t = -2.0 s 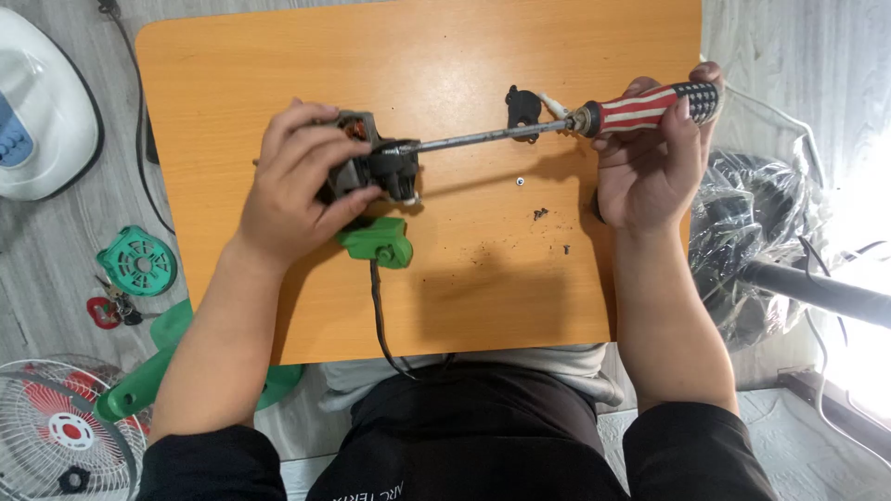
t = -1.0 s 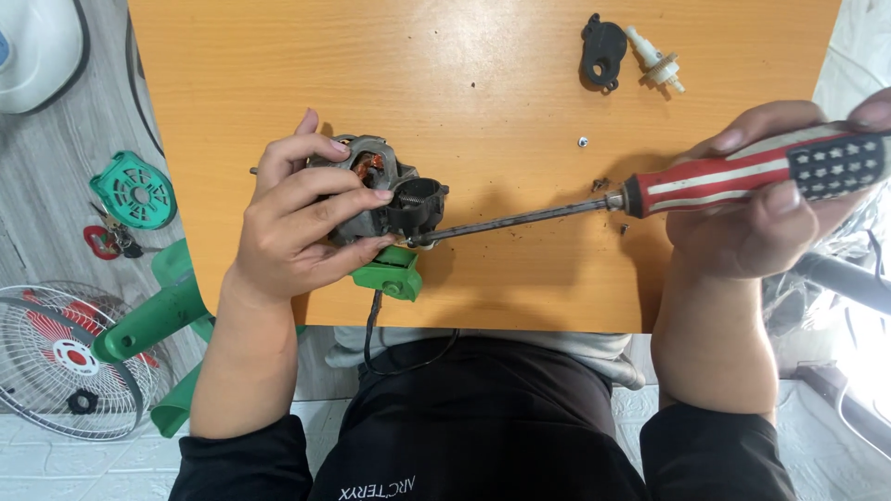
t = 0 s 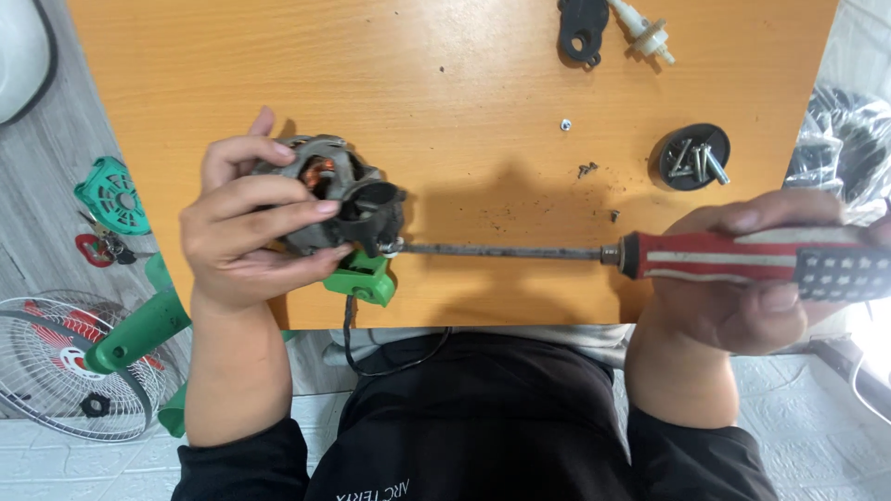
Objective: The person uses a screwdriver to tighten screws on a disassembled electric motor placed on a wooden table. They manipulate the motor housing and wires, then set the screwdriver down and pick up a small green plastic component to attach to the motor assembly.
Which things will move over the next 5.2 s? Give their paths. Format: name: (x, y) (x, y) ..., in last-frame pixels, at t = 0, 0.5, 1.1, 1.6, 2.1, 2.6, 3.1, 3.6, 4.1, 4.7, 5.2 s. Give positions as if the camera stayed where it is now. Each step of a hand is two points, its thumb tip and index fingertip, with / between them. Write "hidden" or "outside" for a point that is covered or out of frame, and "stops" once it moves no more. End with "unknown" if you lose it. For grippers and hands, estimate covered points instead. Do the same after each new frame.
screwdriver with American flag handle: (629, 256) (604, 266) (589, 260) (582, 253) (570, 251) (567, 262) (553, 285) (553, 282) (537, 274) (537, 293) (539, 308)
small metal screw: (372, 247) (367, 253) (366, 242) (365, 234) (365, 233) (361, 232) (347, 259) (336, 257) (327, 254) (335, 251) (338, 247)
left hand: (351, 244)/(328, 208) (345, 248)/(316, 217) (369, 238)/(358, 211) (365, 237)/(350, 211) (366, 235)/(352, 208) (370, 235)/(352, 204) (338, 255)/(309, 219) (334, 256)/(306, 221) (337, 254)/(310, 221) stops
right hand: (771, 282)/(852, 238) (740, 287)/(813, 258) (716, 297)/(798, 255) (700, 282)/(770, 238) (678, 270)/(757, 246) (669, 303)/(736, 274) (642, 327)/(713, 296) (648, 315)/(715, 287) (628, 303)/(684, 270) (617, 338)/(690, 315) (629, 381)/(723, 351)

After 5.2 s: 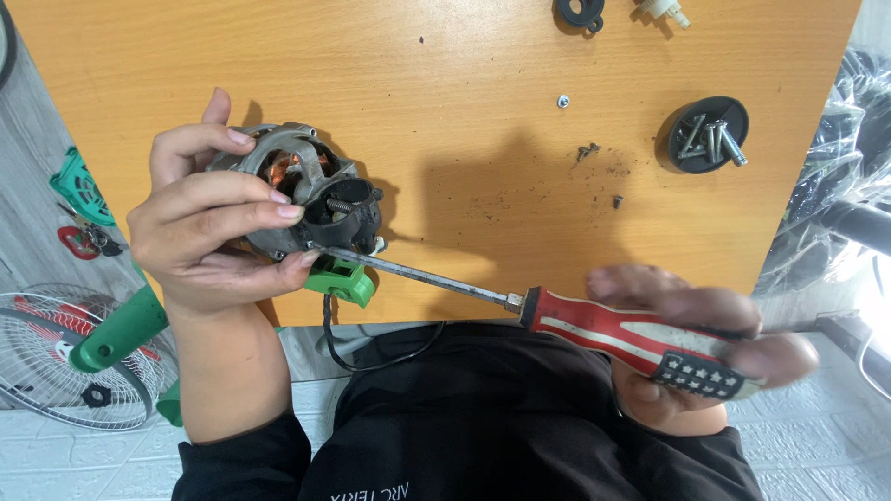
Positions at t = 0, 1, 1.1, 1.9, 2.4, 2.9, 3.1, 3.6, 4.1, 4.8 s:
electric fan motor with green bracket and cord: (294, 193) (278, 203) (278, 204) (277, 210) (278, 191) (323, 156) (314, 171) (304, 164) (295, 165) (290, 177)
screwdriver with American flag handle: (532, 308) (530, 291) (530, 296) (544, 263) (610, 121) (654, 95) (649, 110) (647, 106) (644, 105) (639, 106)
left hand: (321, 251)/(287, 212) (325, 241)/(295, 213) (323, 242)/(295, 214) (329, 240)/(306, 213) (338, 186)/(318, 134) (382, 147)/(372, 99) (378, 180)/(371, 125) (373, 156)/(358, 107) (366, 156)/(349, 101) (373, 167)/(355, 114)
right hand: (627, 386)/(730, 357) (639, 362)/(748, 340) (630, 372)/(740, 357) (645, 303)/(696, 247) (811, 114)/outside (836, 103)/outside (789, 122)/outside (807, 124)/outside (802, 132)/outside (808, 124)/outside

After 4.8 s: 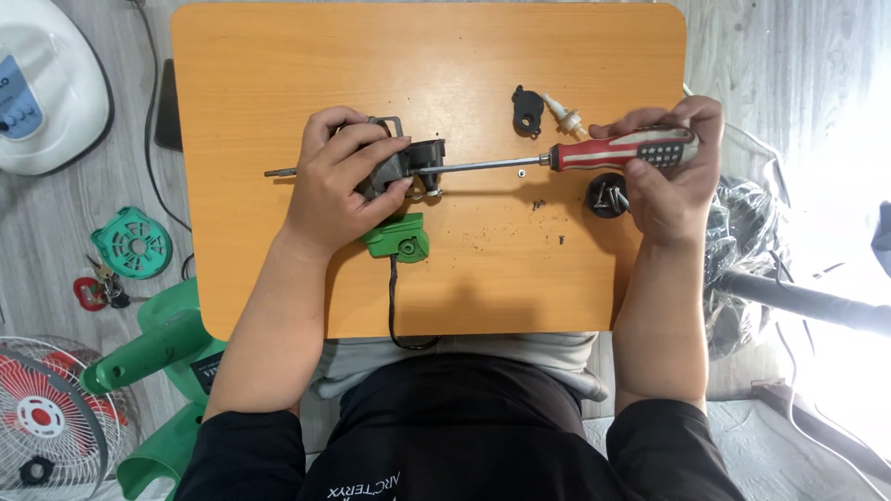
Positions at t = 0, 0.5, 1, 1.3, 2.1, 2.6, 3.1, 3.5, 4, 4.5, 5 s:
electric fan motor with green bracket and cord: (379, 163) (379, 159) (376, 157) (377, 161) (357, 156) (360, 159) (352, 145) (385, 184) (379, 179) (360, 192) (233, 162)
screwdriver with American flag handle: (555, 157) (554, 152) (556, 152) (560, 163) (656, 163) (661, 158) (663, 154) (662, 152) (658, 146) (665, 154) (657, 149)
small metal screw: hidden hidden hidden hidden (520, 194) (523, 182) (523, 172) (524, 172) (524, 169) (520, 182) (514, 179)
left hand: (413, 177)/(410, 143) (413, 170)/(410, 136) (407, 170)/(405, 135) (407, 176)/(405, 143) (371, 192)/(357, 114) (397, 212)/(364, 120) (350, 200)/(349, 96) (327, 167)/(307, 88) (430, 222)/(406, 175) (328, 245)/(333, 144) (202, 209)/(220, 158)
right hand: (634, 158)/(685, 113) (646, 127)/(670, 109) (643, 121)/(670, 108) (658, 133)/(692, 110) (785, 121)/(790, 102) (794, 120)/(805, 99) (796, 120)/(806, 105) (794, 111)/(799, 100) (780, 103)/(789, 94) (800, 115)/(784, 102) (788, 108)/(783, 92)

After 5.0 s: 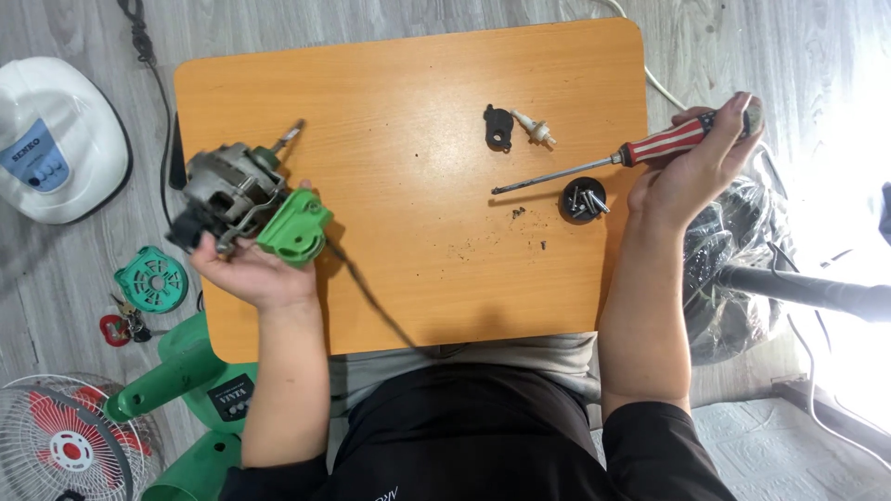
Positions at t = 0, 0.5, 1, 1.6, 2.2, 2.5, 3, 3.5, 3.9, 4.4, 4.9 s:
electric fan motor with green bracket and cord: (234, 192) (275, 232) (307, 237) (316, 227) (310, 194) (312, 178) (297, 190) stops
screwdriver with American flag handle: (628, 154) (629, 154) (617, 148) (609, 150) (596, 154) (589, 158) (577, 162) (593, 157) (596, 159) (590, 171) (587, 172)
small metal screw: (496, 192) (495, 187) (486, 186) (480, 183) (467, 188) (460, 198) (446, 204) (448, 208) (455, 204) (443, 192) (440, 192)
left hand: (206, 235)/(222, 189) (290, 268)/(258, 253) (341, 295)/(289, 265) (355, 287)/(264, 228) (379, 228)/(311, 174) (410, 214)/(352, 156) (451, 219)/(447, 200) (456, 211)/(452, 208) (448, 203)/(449, 198) (428, 189)/(428, 191) (423, 187)/(427, 190)
right hand: (741, 107)/(739, 93) (743, 109)/(723, 113) (720, 104)/(711, 88) (715, 109)/(707, 91) (715, 115)/(685, 108) (700, 116)/(672, 116) (694, 120)/(665, 118) (714, 117)/(683, 112) (719, 120)/(693, 112) (709, 144)/(709, 126) (714, 152)/(705, 126)

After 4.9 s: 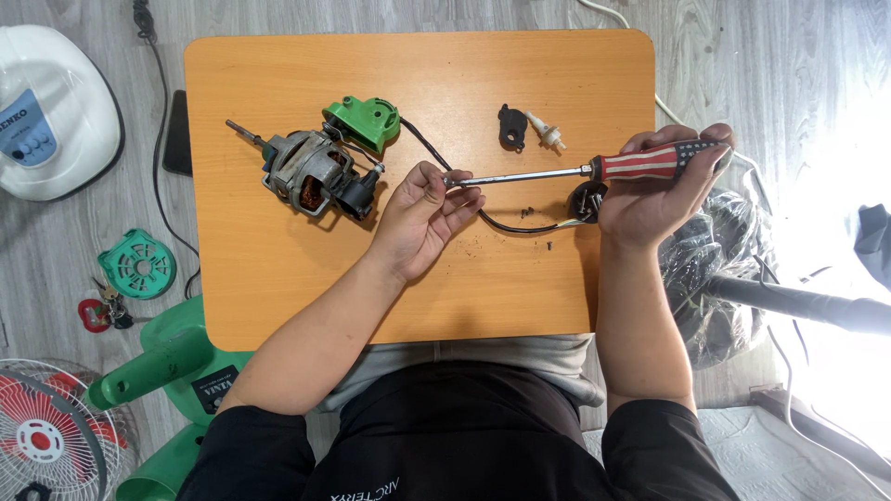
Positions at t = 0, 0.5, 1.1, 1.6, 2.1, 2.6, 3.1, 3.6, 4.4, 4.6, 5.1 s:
screwdriver with American flag handle: (596, 168) (598, 169) (584, 181) (572, 171) (587, 175) (580, 178) (580, 182) (581, 182) (569, 180) (569, 170) (607, 153)
small metal screw: (451, 182) (452, 183) (437, 174) (438, 169) (442, 171) (424, 172) (425, 175) (427, 175) (426, 168) (420, 171) (455, 149)
left hand: (435, 177)/(438, 181) (437, 178)/(439, 183) (425, 173)/(425, 176) (421, 167)/(429, 168) (409, 170)/(418, 170) (404, 170)/(417, 167) (406, 170)/(419, 169) (409, 171)/(420, 171) (407, 165)/(416, 170) (396, 167)/(413, 166) (453, 257)/(456, 214)
right hand: (720, 152)/(712, 127) (728, 157)/(725, 126) (692, 190)/(702, 160) (685, 178)/(691, 157) (715, 180)/(712, 154) (706, 187)/(702, 159) (709, 189)/(704, 163) (712, 191)/(706, 163) (671, 193)/(689, 164) (679, 174)/(690, 150) (720, 149)/(708, 129)

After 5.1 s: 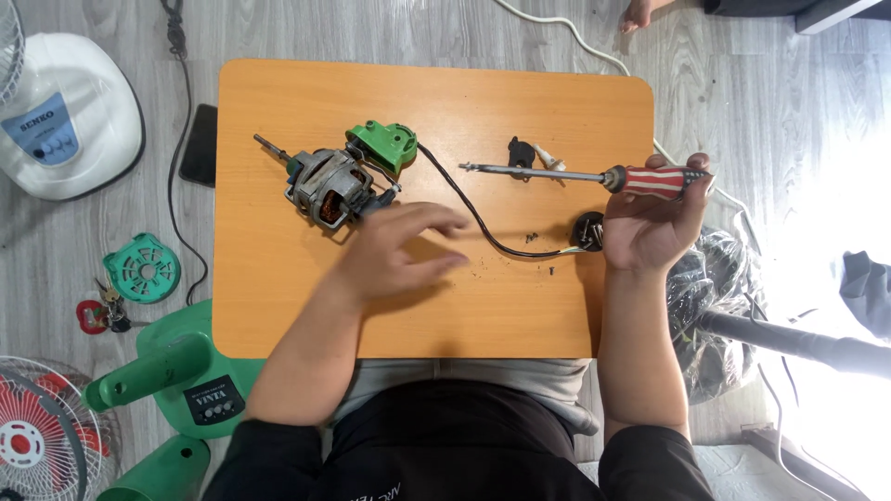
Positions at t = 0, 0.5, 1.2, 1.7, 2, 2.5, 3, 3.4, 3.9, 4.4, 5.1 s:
electric fan motor with green bracket and cord: (330, 186) (337, 181) (352, 187) stops
screwdriver with American flag handle: (608, 178) (581, 176) (516, 192) (513, 191) (511, 192) (504, 193) (504, 196) (503, 197) (501, 196) (500, 197) (501, 188)
small metal screw: (465, 167) (441, 169) hidden hidden hidden hidden hidden hidden hidden hidden hidden
left hand: (465, 265)/(470, 224) (366, 188)/(365, 164) (378, 165)/(379, 161) (371, 163)/(377, 164) (367, 159)/(374, 163) (361, 158)/(369, 162) stops
right hand: (712, 180)/(701, 162) (684, 174)/(674, 160) (605, 182)/(612, 171) (604, 178)/(611, 169) (600, 182)/(608, 170) (591, 189)/(602, 176) (589, 206)/(618, 185) (577, 211)/(603, 171) (604, 219)/(604, 169) (591, 213)/(609, 174) (587, 201)/(596, 163)

